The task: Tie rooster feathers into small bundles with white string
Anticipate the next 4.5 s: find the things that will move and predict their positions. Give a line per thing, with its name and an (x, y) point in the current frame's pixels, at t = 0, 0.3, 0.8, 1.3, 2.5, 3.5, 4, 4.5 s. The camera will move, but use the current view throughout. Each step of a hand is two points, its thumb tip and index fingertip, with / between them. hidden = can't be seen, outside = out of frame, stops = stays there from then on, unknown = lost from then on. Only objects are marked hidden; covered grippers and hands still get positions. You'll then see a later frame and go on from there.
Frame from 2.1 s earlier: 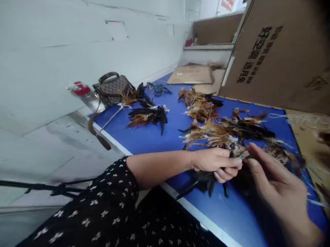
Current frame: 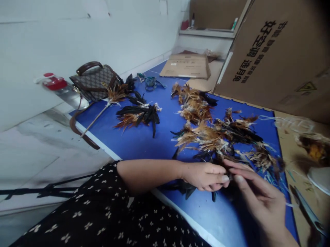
bundle of dark rooster feathers: (193, 185) (193, 171) (194, 173) (194, 172) (196, 169) (201, 169) (201, 165) (194, 164)
black feather: hidden hidden hidden hidden (239, 166) (231, 159) (230, 156) hidden
left hand: (242, 188)/(224, 186) (215, 140)/(210, 150) (227, 150)/(215, 155) (226, 145)/(206, 152) (221, 140)/(217, 147) (212, 137)/(212, 141) (213, 131)/(210, 138) (222, 139)/(221, 146)
right hand: (236, 176)/(229, 172) (237, 164)/(237, 157) (253, 167)/(253, 162) (233, 169)/(231, 165) (239, 173)/(239, 166) (239, 168)/(241, 171) (235, 169)/(237, 171) (245, 172)/(242, 157)

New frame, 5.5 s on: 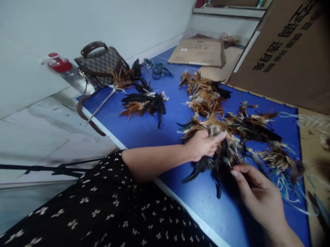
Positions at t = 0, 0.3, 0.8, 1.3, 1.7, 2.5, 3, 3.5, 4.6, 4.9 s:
bundle of dark rooster feathers: (205, 163) (202, 160) (202, 164) (206, 164) (202, 163) (207, 173) (207, 179) (200, 181) stops
brown feather: hidden (245, 161) (237, 159) (233, 158) (255, 157) (236, 166) hidden hidden hidden hidden
left hand: (236, 133)/(228, 142) (236, 135)/(228, 140) (242, 147)/(235, 151) (231, 127)/(224, 134) (243, 144)/(224, 135) (245, 154)/(234, 160) (243, 160)/(239, 168) (255, 177)/(234, 180) (250, 173)/(227, 174) (256, 187)/(220, 183)
right hand: (233, 171)/(233, 171) (253, 167)/(254, 166) (238, 166)/(239, 166) (239, 169)/(240, 172) (258, 166)/(259, 165) (235, 166)/(234, 167) (234, 167)/(231, 169) (238, 172)/(238, 156) (235, 173)/(234, 159) (235, 181)/(232, 167)

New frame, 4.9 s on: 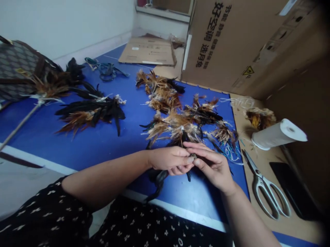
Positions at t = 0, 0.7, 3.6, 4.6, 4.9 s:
bundle of dark rooster feathers: (165, 173) (169, 168) (169, 154) (165, 165) (169, 173)
piece of white string: hidden hidden (202, 138) (194, 151) (196, 161)
left hand: (204, 160)/(184, 167) (197, 146)/(190, 152) (178, 116)/(183, 129) (200, 148)/(190, 155) (197, 167)/(193, 171)
right hand: (193, 160)/(188, 150) (223, 149)/(220, 141) (204, 141)/(207, 139) (199, 150)/(199, 154) (198, 152)/(199, 160)

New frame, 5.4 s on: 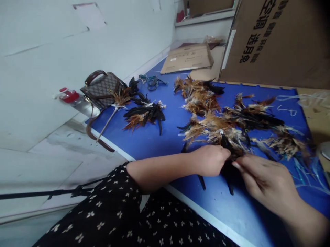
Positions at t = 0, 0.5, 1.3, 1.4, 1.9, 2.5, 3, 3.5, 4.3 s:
bundle of dark rooster feathers: (206, 172) (206, 169) (222, 170) (216, 164) (221, 163) (208, 163) (210, 162) (212, 165) (205, 170)
piece of white string: (234, 162) (227, 152) (239, 165) (234, 151) (236, 152) (230, 150) (230, 149) (236, 148) (229, 147)
left hand: (226, 164)/(223, 167) (226, 149)/(225, 154) (233, 165)/(233, 169) (232, 151)/(231, 157) (231, 154)/(232, 160) (227, 146)/(230, 153) (226, 145)/(229, 151) (242, 148)/(231, 154) (239, 143)/(226, 147)
right hand: (235, 164)/(238, 174) (228, 159)/(231, 169) (238, 156)/(239, 166) (232, 156)/(234, 167) (233, 154)/(234, 165) (227, 158)/(235, 170) (228, 158)/(235, 170) (236, 150)/(237, 158) (228, 157)/(226, 151)

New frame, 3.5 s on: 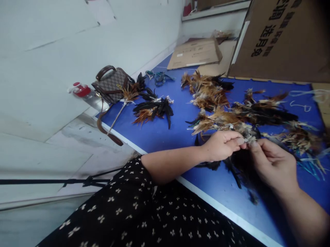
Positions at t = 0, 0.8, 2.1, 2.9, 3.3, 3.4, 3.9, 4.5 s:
bundle of dark rooster feathers: (222, 158) (215, 162) (213, 167) (216, 164) (217, 164) (216, 163) (223, 170) (225, 171)
piece of white string: (247, 141) (239, 140) (243, 158) (244, 150) (242, 145) (241, 142) (243, 157) (245, 155)
left hand: (253, 141)/(242, 147) (251, 136)/(236, 141) (263, 158)/(243, 163) (258, 147)/(240, 149) (256, 142)/(241, 146) (254, 140)/(239, 146) (239, 161)/(234, 164) (235, 157)/(236, 159)
right hand: (248, 143)/(247, 151) (238, 150)/(236, 145) (250, 153)/(253, 166) (248, 148)/(245, 134) (249, 146)/(247, 147) (249, 148)/(247, 150) (250, 153)/(247, 158) (251, 151)/(249, 155)

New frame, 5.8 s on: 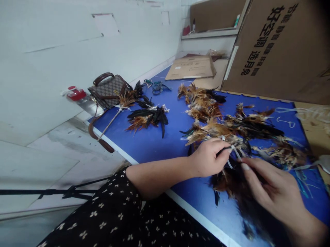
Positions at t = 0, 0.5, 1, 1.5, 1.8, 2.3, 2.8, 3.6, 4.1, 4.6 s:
bundle of dark rooster feathers: (222, 178) (221, 183) (221, 183) (212, 180) (214, 181) (212, 186) (213, 186) (219, 183) (222, 184) (211, 184)
piece of white string: (235, 151) (236, 156) (236, 158) (237, 155) (230, 155) (230, 158) (232, 155) (235, 149) (237, 156) (238, 162)
left hand: (232, 153)/(232, 153) (233, 159)/(234, 162) (231, 160)/(232, 161) (249, 157)/(234, 155) (237, 153)/(233, 146) (232, 161)/(235, 152) (242, 172)/(241, 161) (247, 160)/(233, 155) (246, 161)/(235, 159) (234, 163)/(232, 163)
right hand: (241, 170)/(237, 163) (240, 170)/(237, 172) (240, 170)/(238, 173) (238, 163)/(241, 152) (235, 167)/(229, 157) (237, 169)/(229, 160) (235, 161)/(233, 160) (235, 159)/(236, 159) (234, 159)/(234, 164) (243, 172)/(244, 179)

